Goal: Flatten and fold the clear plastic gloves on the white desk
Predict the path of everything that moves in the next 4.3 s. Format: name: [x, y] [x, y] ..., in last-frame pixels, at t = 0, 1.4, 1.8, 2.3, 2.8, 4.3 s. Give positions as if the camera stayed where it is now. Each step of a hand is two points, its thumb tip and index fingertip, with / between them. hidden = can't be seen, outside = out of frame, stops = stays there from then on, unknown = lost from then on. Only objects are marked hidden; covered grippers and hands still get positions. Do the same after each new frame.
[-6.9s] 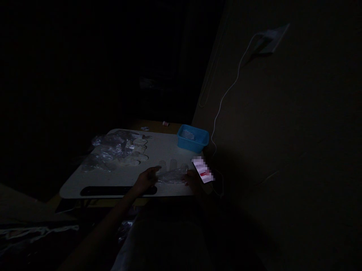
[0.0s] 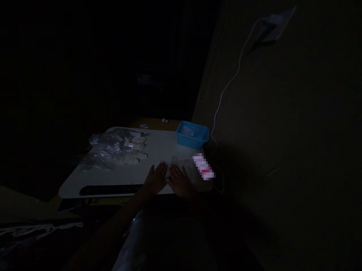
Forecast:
left hand: [167, 178]/[167, 167] [169, 177]/[168, 166] [159, 171]/[160, 161] [172, 175]/[172, 165] [167, 172]/[167, 163] [168, 172]/[171, 163]
right hand: [167, 180]/[168, 169] [179, 170]/[182, 162] [176, 170]/[180, 162] [176, 170]/[180, 162] [183, 167]/[185, 161] [179, 170]/[183, 162]

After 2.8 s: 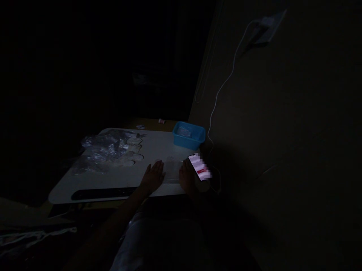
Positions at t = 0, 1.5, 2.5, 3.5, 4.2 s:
right hand: [180, 168]/[182, 161] [176, 171]/[179, 163] [183, 169]/[183, 162] [181, 170]/[182, 162] [184, 179]/[177, 173]

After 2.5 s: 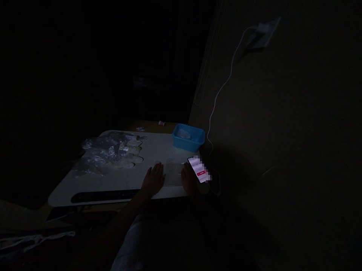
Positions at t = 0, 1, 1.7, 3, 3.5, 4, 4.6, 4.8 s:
clear plastic glove: [171, 173] [171, 173] [171, 172] [166, 177] [165, 179] [165, 179] [169, 178] [171, 178]
left hand: [164, 175]/[163, 166] [164, 175]/[164, 166] [164, 175]/[163, 166] [148, 166]/[151, 161] [161, 174]/[165, 166] [162, 176]/[165, 166] [164, 175]/[166, 166] [163, 172]/[164, 163]
right hand: [182, 171]/[183, 164] [180, 172]/[182, 164] [183, 181]/[176, 175] [179, 163]/[177, 159] [163, 177]/[167, 167] [164, 175]/[166, 167] [173, 170]/[174, 170] [172, 168]/[172, 169]

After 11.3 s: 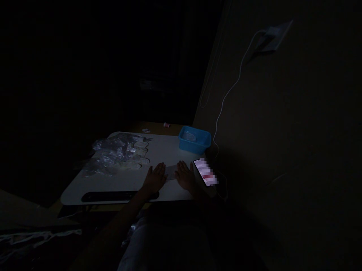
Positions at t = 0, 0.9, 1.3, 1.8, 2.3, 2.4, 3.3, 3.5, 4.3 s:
left hand: [166, 175]/[166, 166] [166, 175]/[167, 166] [165, 176]/[166, 166] [166, 175]/[166, 166] [166, 176]/[168, 165] [166, 176]/[168, 165] [162, 170]/[163, 172] [163, 172]/[163, 175] [161, 172]/[160, 177]
right hand: [175, 172]/[176, 164] [181, 166]/[183, 159] [167, 177]/[168, 167] [183, 168]/[186, 162] [175, 172]/[172, 164] [176, 173]/[173, 168] [170, 177]/[174, 177] [170, 172]/[171, 174] [172, 173]/[172, 175]

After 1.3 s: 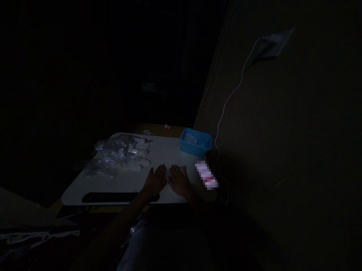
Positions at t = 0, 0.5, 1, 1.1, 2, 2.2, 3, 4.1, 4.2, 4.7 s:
clear plastic glove: [171, 172] [174, 174] [172, 174] [171, 174] [171, 181] [169, 176] [167, 176] [168, 178] stops
left hand: [166, 178]/[167, 168] [166, 177]/[166, 168] [167, 178]/[168, 167] [167, 178]/[168, 167] [162, 172]/[164, 174] [164, 174]/[163, 177] [162, 174]/[160, 179] [162, 173]/[165, 167] [162, 174]/[166, 167] [164, 181]/[169, 171]
right hand: [167, 179]/[169, 169] [184, 170]/[187, 164] [176, 174]/[172, 166] [176, 175]/[173, 170] [171, 179]/[175, 179] [171, 174]/[172, 176] [173, 175]/[173, 177] [174, 174]/[173, 167] [177, 173]/[175, 167] [167, 182]/[168, 171]

